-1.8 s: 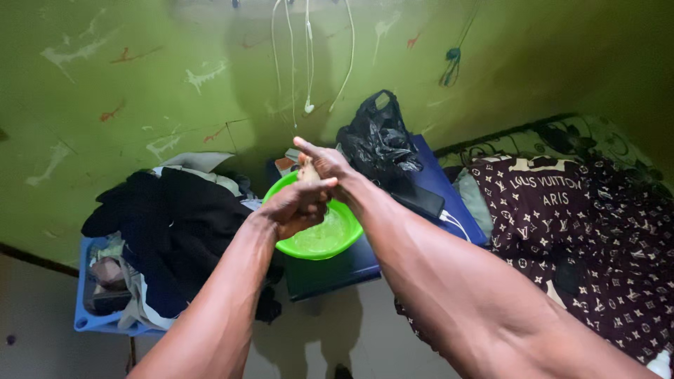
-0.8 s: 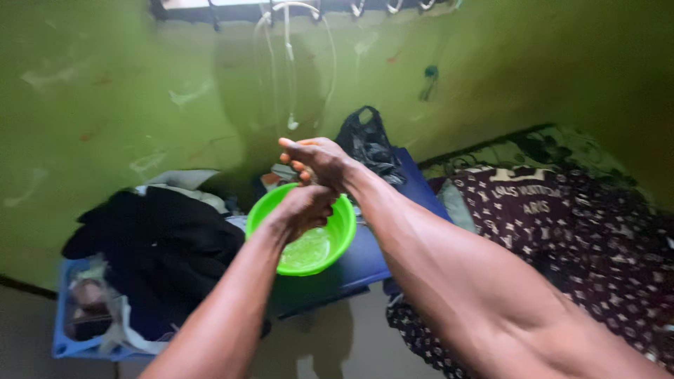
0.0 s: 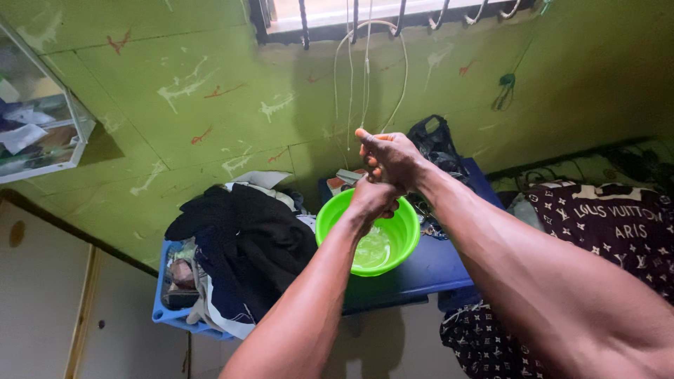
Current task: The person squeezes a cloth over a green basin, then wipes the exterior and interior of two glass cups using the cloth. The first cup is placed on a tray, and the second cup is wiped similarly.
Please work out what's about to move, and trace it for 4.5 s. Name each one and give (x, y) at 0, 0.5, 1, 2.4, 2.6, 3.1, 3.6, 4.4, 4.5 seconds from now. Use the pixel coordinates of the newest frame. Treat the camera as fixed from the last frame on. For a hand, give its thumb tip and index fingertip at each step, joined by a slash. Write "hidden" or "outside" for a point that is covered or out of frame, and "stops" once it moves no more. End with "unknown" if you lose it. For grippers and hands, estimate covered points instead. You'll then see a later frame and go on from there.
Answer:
beige cloth: (378, 176) (378, 172) (368, 152) (386, 178) (384, 183) (379, 176) (368, 172) (373, 189) (373, 191)
left hand: (406, 190)/(397, 186) (406, 186)/(395, 183) (396, 172)/(356, 152) (402, 205)/(394, 210) (397, 197)/(388, 202) (379, 193)/(367, 192) (388, 195)/(383, 200) (397, 214)/(387, 216) (396, 210)/(383, 215)
right hand: (361, 133)/(367, 153) (360, 131)/(367, 151) (353, 128)/(356, 128) (366, 152)/(369, 164) (366, 155)/(372, 170) (371, 159)/(373, 175) (356, 170)/(349, 172) (360, 162)/(360, 175) (362, 162)/(362, 175)

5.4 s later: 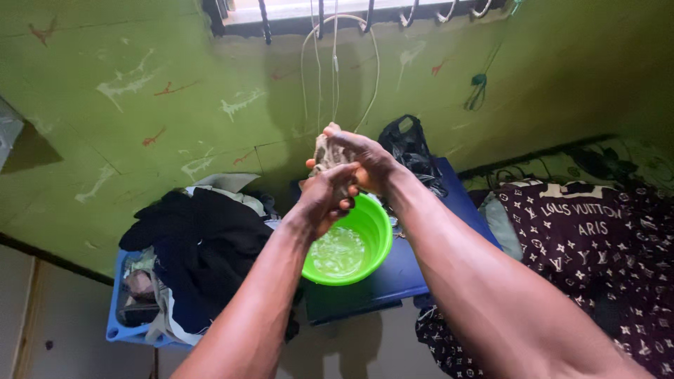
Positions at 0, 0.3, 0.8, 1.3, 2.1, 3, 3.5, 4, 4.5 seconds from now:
beige cloth: (333, 161) (342, 184) (325, 177) (330, 187) (334, 171) (312, 172) (304, 182) (308, 144) (319, 152)
left hand: (355, 166)/(353, 181) (358, 167)/(358, 182) (361, 193)/(356, 200) (361, 199)/(348, 205) (329, 167)/(341, 160) (303, 164)/(322, 161) (299, 162)/(322, 158) (303, 156)/(325, 151) (312, 161)/(323, 172)
right hand: (333, 131)/(317, 148) (316, 140)/(307, 137) (303, 143)/(314, 159) (316, 153)/(324, 169) (332, 137)/(328, 136) (336, 111)/(324, 123) (342, 119)/(334, 131) (302, 148)/(315, 127) (317, 153)/(316, 150)

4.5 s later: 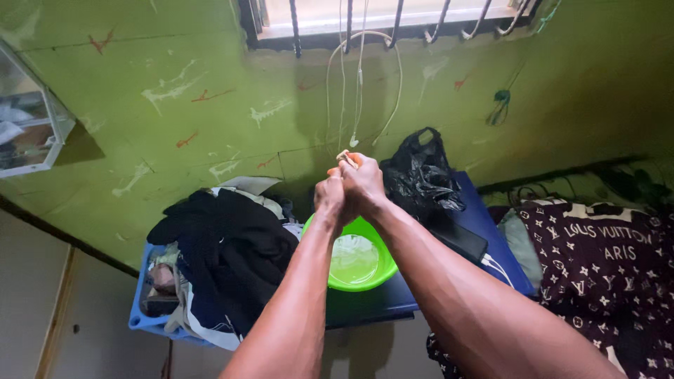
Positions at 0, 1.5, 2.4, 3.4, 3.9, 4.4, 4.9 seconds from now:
beige cloth: (344, 160) outside outside outside outside outside outside
left hand: (336, 168)/(346, 180) outside outside outside outside outside outside
right hand: (343, 161)/(342, 158) outside outside outside outside outside outside

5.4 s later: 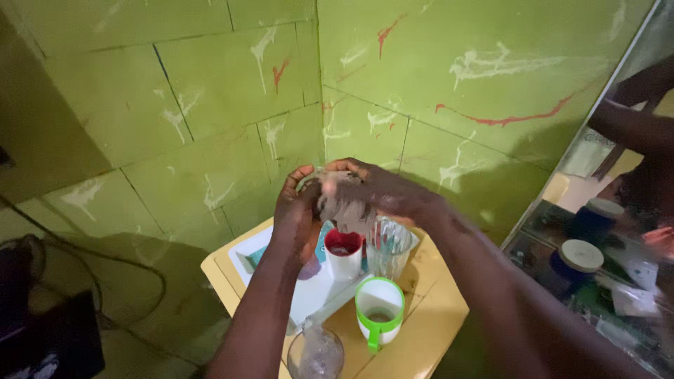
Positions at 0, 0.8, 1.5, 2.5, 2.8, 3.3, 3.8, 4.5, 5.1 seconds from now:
beige cloth: (345, 200) (361, 207) (359, 186) (358, 165) (357, 169) (368, 156) (374, 170) (341, 133) (315, 143)
ribbed clear footed glass: (390, 248) (390, 248) (390, 248) (390, 248) (371, 230) (356, 226) (350, 217) (284, 131) (250, 129)
left hand: (318, 184)/(311, 169) (326, 182)/(329, 182) (339, 189)/(341, 174) (387, 248)/(373, 208) (386, 251)/(371, 203) (377, 240)/(349, 209) (386, 244)/(364, 209) (368, 176)/(315, 115) (284, 115)/(266, 91)
right hand: (333, 188)/(327, 176) (359, 179)/(347, 182) (355, 184)/(345, 156) (356, 143)/(352, 137) (349, 147)/(350, 140) (367, 144)/(374, 126) (373, 165)/(379, 143) (350, 151)/(346, 118) (304, 170)/(326, 137)

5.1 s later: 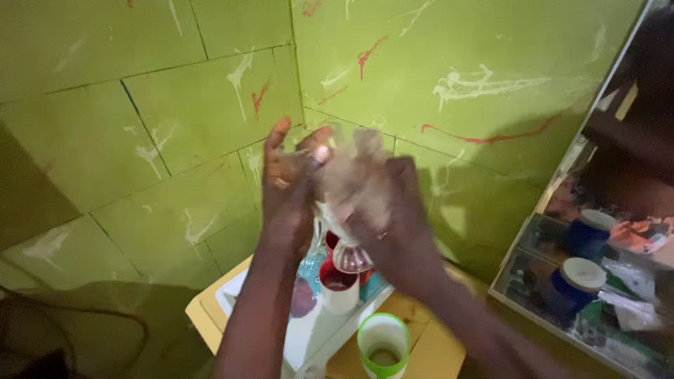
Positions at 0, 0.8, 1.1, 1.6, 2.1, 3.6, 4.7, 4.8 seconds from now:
beige cloth: (356, 181) (344, 200) (381, 180) (420, 180) (373, 151) (384, 127) (379, 135) (375, 143)
ribbed clear footed glass: (326, 200) (320, 171) (352, 185) (388, 195) (366, 185) (377, 185) (360, 179) (365, 180)
left hand: (321, 153)/(290, 120) (277, 126)/(298, 126) (304, 133)/(345, 128) (361, 134)/(339, 128) (344, 134)/(352, 144) (352, 137)/(358, 133) (334, 129)/(359, 145) (326, 131)/(353, 146)
right hand: (346, 215)/(367, 172) (349, 237)/(350, 181) (356, 206)/(398, 155) (407, 188)/(393, 169) (355, 158)/(373, 135) (387, 117)/(384, 108) (370, 131)/(370, 119) (365, 151)/(375, 127)

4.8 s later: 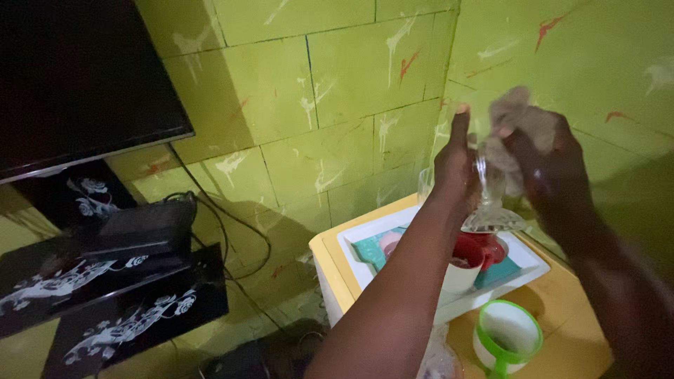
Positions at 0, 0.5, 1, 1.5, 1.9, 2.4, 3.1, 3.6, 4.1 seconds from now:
beige cloth: (518, 132) (529, 106) (502, 151) (540, 95) (498, 182) (538, 184) (582, 114) (554, 174) (546, 197)
ribbed clear footed glass: (485, 171) (495, 169) (481, 161) (495, 154) (455, 136) (448, 150) (515, 179) (497, 187) (510, 198)
left hand: (462, 111)/(480, 134) (476, 113)/(491, 134) (464, 106)/(488, 119) (487, 115)/(502, 133) (476, 116)/(449, 128) (424, 116)/(438, 132) (546, 198)/(498, 149) (519, 219)/(496, 150) (509, 232)/(509, 164)
right hand: (505, 137)/(522, 114) (514, 106)/(539, 86) (495, 169)/(510, 133) (532, 87)/(534, 87) (495, 209)/(494, 168) (528, 185)/(554, 182) (584, 120)/(580, 97) (549, 183)/(557, 177) (560, 199)/(573, 206)

